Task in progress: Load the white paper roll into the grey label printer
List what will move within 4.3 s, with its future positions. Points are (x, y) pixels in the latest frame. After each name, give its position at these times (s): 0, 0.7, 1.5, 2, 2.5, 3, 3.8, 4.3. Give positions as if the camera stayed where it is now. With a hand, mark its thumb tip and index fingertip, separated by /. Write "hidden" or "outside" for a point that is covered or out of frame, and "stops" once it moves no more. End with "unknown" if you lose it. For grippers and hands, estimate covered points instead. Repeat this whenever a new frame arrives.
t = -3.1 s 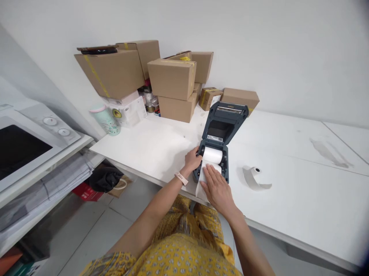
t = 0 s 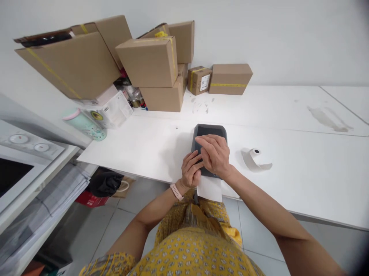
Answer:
grey label printer: (209, 147) (209, 155) (209, 155) (208, 150) (210, 154) (213, 152) (211, 135) (211, 134)
large white paper roll: (209, 189) (209, 189) (209, 189) (207, 187) (210, 194) (210, 194) (210, 194) (206, 148)
left hand: (198, 172)/(205, 164) (187, 178)/(191, 180) (209, 184)/(202, 196) (207, 183)/(203, 195) (192, 166)/(190, 153) (187, 157)/(189, 144) (195, 149)/(194, 139) (194, 149)/(195, 140)
right hand: (203, 150)/(194, 140) (241, 154)/(236, 143) (224, 166)/(214, 159) (213, 160)/(208, 160) (233, 170)/(232, 155) (237, 164)/(235, 146) (232, 92)/(243, 74) (204, 152)/(199, 136)

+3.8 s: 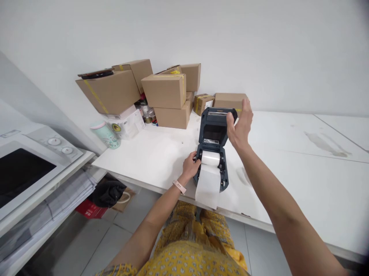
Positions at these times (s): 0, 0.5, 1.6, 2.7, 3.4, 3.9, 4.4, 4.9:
large white paper roll: (210, 159) (209, 159) (236, 157) stops
small white paper roll: (253, 170) (253, 170) hidden (260, 169) (214, 167) (213, 164) (207, 164) (207, 163)
right hand: (229, 115)/(238, 103) (207, 164)/(203, 149) (234, 163)/(234, 151) (258, 164)/(256, 165) (206, 164)/(206, 162) (207, 164)/(206, 163) (208, 173)/(202, 167) (204, 183)/(202, 171)

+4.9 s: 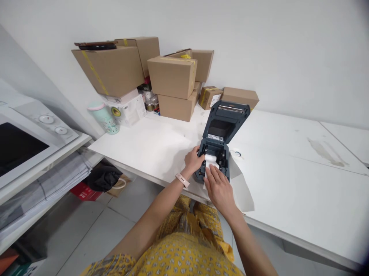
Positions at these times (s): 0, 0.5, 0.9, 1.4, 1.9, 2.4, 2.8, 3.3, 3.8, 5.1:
grey label printer: (217, 143) (218, 143) (218, 143) (218, 143) (218, 146) (218, 147) (216, 159) stops
small white paper roll: (210, 159) (211, 159) (212, 159) (212, 160) (213, 161) (213, 161) (212, 182) (212, 186) stops
left hand: (202, 156)/(202, 148) (203, 156)/(202, 147) (204, 156)/(202, 147) (205, 156)/(202, 148) (210, 177)/(197, 159) (210, 184)/(196, 163) (210, 184)/(197, 163) (205, 176)/(196, 162) (206, 166)/(200, 157) (211, 184)/(207, 194)
right hand: (206, 179)/(204, 167) (202, 180)/(206, 168) (203, 180)/(206, 168) (201, 192)/(202, 178) (239, 171)/(235, 164) (252, 108)/(242, 109) (231, 174)/(227, 162) (227, 180)/(221, 171) (225, 172)/(235, 161) (230, 183)/(224, 171)

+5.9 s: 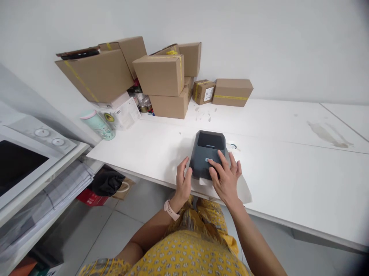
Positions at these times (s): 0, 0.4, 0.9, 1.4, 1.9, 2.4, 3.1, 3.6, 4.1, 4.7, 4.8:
grey label printer: (209, 155) (212, 153) (211, 143) (211, 139) stops
large white paper roll: (233, 148) (233, 148) (233, 148) (233, 148) (233, 148) (233, 148) (233, 148) (232, 149) (231, 142) (206, 150) (205, 150)
small white paper roll: (205, 182) (205, 182) (205, 182) (206, 156) (206, 152) (262, 176) (252, 171) stops
left hand: (189, 169)/(188, 159) (190, 152)/(191, 141) (198, 150)/(195, 140) (199, 153)/(197, 142) (194, 152)/(196, 144) stops
right hand: (212, 169)/(209, 161) (233, 163)/(238, 146) (225, 116)/(243, 96) (207, 153)/(204, 151) (211, 146)/(211, 142) (256, 175)/(263, 171) (272, 163)/(274, 155) (227, 153)/(233, 142) (225, 149)/(225, 136) (202, 157)/(200, 145) (202, 157)/(200, 145)

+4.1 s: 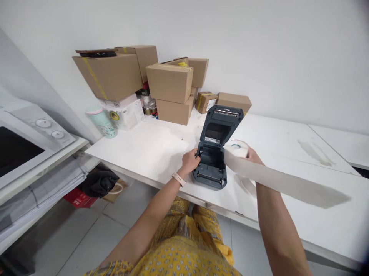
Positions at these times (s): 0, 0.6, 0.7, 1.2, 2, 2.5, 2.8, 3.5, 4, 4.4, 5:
grey label printer: (214, 146) (215, 147) (214, 147) (214, 147) (215, 146) (215, 147) (215, 146) (215, 147) (215, 147) (217, 157) (214, 160)
large white paper roll: (236, 150) (209, 156) (209, 156) (209, 158) (210, 157) (210, 158) (210, 158) (210, 159) (211, 158) (212, 160) (209, 196)
left hand: (198, 158)/(199, 149) (197, 158)/(199, 150) (197, 158)/(199, 149) (198, 157)/(199, 149) (198, 157)/(198, 149) (198, 157)/(198, 149) (198, 157)/(199, 149) (201, 152)/(196, 145) (236, 101)/(230, 101) (230, 128)/(229, 126) (207, 179)/(215, 170)
right hand: (230, 157)/(230, 144) (206, 163)/(203, 151) (205, 163)/(203, 151) (207, 158)/(204, 153) (199, 181)/(198, 166) (196, 180)/(198, 169) (196, 181)/(199, 169) (196, 184)/(199, 171) (200, 197)/(201, 181) (203, 199)/(201, 185) (243, 194)/(239, 182)

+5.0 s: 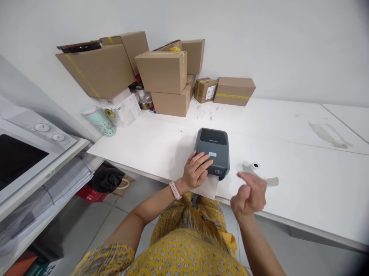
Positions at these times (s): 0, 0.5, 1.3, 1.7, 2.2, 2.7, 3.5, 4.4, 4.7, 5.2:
grey label printer: (212, 152) (212, 149) (210, 155) (211, 154) (211, 154) (210, 152) (211, 154) (213, 138) stops
large white paper roll: (209, 187) (209, 187) (209, 187) (207, 188) (206, 188) (205, 187) (205, 187) (205, 187) (210, 150) (209, 149)
left hand: (205, 172)/(213, 161) (204, 175)/(211, 166) (197, 181)/(199, 172) (208, 184)/(207, 190) (208, 186)/(205, 193) (192, 175)/(196, 182) (194, 164)/(192, 154) (198, 151)/(197, 143) (200, 151)/(199, 147) (197, 152)/(198, 152)
right hand: (242, 185)/(236, 173) (205, 144)/(198, 142) (219, 152)/(215, 146) (223, 166)/(219, 154) (222, 165)/(217, 155) (210, 163)/(209, 160) (230, 173)/(231, 159) (235, 96)/(248, 80) (207, 143)/(205, 132) (205, 156)/(201, 139)

